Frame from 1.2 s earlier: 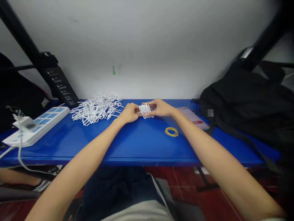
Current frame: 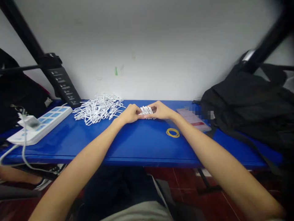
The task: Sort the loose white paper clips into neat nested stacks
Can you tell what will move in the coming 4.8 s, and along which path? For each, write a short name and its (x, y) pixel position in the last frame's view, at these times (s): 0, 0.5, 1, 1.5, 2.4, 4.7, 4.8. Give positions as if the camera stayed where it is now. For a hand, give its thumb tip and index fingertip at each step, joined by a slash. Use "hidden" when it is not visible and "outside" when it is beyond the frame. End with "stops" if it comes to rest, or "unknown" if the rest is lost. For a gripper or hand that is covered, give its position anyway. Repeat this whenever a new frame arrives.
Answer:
nested stack of white paper clips: (147, 112) (146, 111) (146, 111) (147, 111) (146, 111) (153, 105) (154, 105)
left hand: (145, 117)/(138, 119) (144, 119)/(141, 116) (145, 109)/(143, 109) (147, 111)/(145, 107) (149, 110)/(147, 107) (142, 106)/(137, 104) (144, 107)/(140, 104)
right hand: (146, 120)/(144, 115) (146, 119)/(144, 115) (145, 118)/(143, 114) (145, 118)/(144, 115) (146, 118)/(147, 116) (151, 111)/(155, 110) (151, 110)/(155, 110)

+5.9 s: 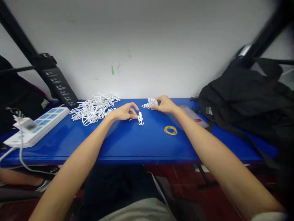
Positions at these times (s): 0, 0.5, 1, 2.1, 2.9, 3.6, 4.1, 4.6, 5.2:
nested stack of white paper clips: (152, 103) (152, 103) (152, 103) (150, 106) (145, 107) stops
small bunch of white paper clips: (140, 118) (137, 110) (140, 107) (136, 107) hidden hidden hidden hidden hidden
left hand: (139, 119)/(139, 112) (134, 110)/(134, 105) (138, 107)/(133, 104) (133, 110)/(133, 102) (142, 114)/(143, 103) (143, 115)/(144, 102) (144, 113)/(142, 107) (143, 109)/(143, 107) (145, 112)/(143, 105)
right hand: (149, 108)/(154, 108) (149, 108)/(154, 108) (149, 109)/(154, 108) (148, 113)/(149, 110) (145, 114)/(143, 111) (145, 117)/(139, 106) (144, 117)/(140, 100) (145, 117)/(140, 109) (145, 118)/(139, 109)

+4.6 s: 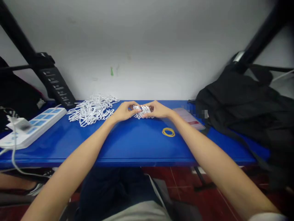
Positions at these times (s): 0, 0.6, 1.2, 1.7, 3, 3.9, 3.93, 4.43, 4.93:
nested stack of white paper clips: (144, 110) (143, 111) (143, 111) (143, 111) (143, 111) (150, 106) (150, 106) (149, 103) (142, 102)
left hand: (141, 111)/(141, 109) (144, 114)/(142, 106) (142, 114)/(139, 103) (144, 115)/(142, 107) (142, 112)/(137, 99) (155, 125)/(155, 122) (156, 124)/(156, 120) (138, 97)/(133, 100) (149, 102)/(136, 98)
right hand: (144, 119)/(139, 111) (143, 120)/(138, 111) (143, 119)/(140, 114) (142, 120)/(140, 113) (137, 118)/(140, 116) (146, 112)/(146, 111) (146, 112)/(146, 111) (141, 108)/(141, 104) (141, 106)/(140, 107)

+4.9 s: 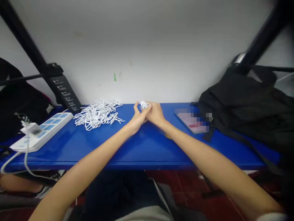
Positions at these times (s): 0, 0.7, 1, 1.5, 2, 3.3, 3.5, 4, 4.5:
nested stack of white paper clips: (144, 106) (142, 107) (144, 108) (145, 110) (143, 111) (137, 111) (138, 111) (139, 113) (140, 113)
left hand: (151, 105)/(138, 101) (146, 104)/(144, 101) (150, 107)/(145, 104) (145, 110)/(142, 109) (146, 115)/(143, 111) (146, 115)/(138, 107) (144, 116)/(140, 108) (144, 122)/(141, 107) (147, 118)/(145, 108)
right hand: (143, 110)/(143, 110) (140, 110)/(140, 110) (140, 111)/(141, 111) (140, 113)/(142, 113) (142, 123)/(142, 107) (140, 122)/(138, 117) (143, 120)/(141, 117) (145, 114)/(141, 110) (150, 112)/(147, 109)

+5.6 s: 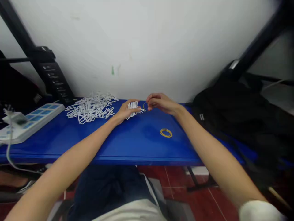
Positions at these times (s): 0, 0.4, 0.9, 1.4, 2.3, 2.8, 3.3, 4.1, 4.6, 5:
nested stack of white paper clips: (133, 109) (130, 109) (132, 110) (133, 109) (133, 108) (131, 107) (131, 107) (130, 107) (125, 105) (121, 104)
yellow rubber band: (146, 107) (150, 103) (142, 106) (138, 108) (135, 106) (135, 107) hidden hidden hidden hidden
left hand: (142, 111)/(140, 102) (136, 102)/(136, 101) (139, 106)/(138, 103) (140, 103)/(143, 101) (137, 98)/(138, 99) (133, 96)/(135, 97) (133, 96)/(135, 97) (132, 98)/(133, 96) unknown
right hand: (149, 105)/(148, 103) (151, 100)/(149, 96) (142, 111)/(147, 89) (137, 113)/(140, 91) (136, 110)/(145, 91) (137, 111)/(143, 96) (137, 110)/(135, 109) (135, 112)/(134, 113) (133, 117)/(129, 118) (124, 115)/(124, 115)

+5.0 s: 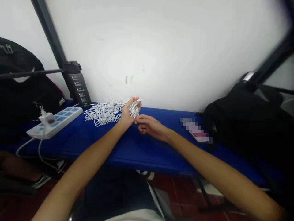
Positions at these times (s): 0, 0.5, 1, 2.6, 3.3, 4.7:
nested stack of white paper clips: (134, 109) (130, 107) (130, 107) (136, 110) (145, 115) (150, 120)
left hand: (133, 98)/(134, 98) (129, 96)/(130, 96) (130, 95)/(132, 96) (144, 112)/(142, 106) (148, 125)/(147, 106) (156, 127)/(152, 114)
right hand: (137, 120)/(137, 120) (144, 111)/(143, 113) (145, 111)/(146, 106) (137, 107)/(143, 105) (140, 116)/(141, 110) (147, 115)/(147, 117)

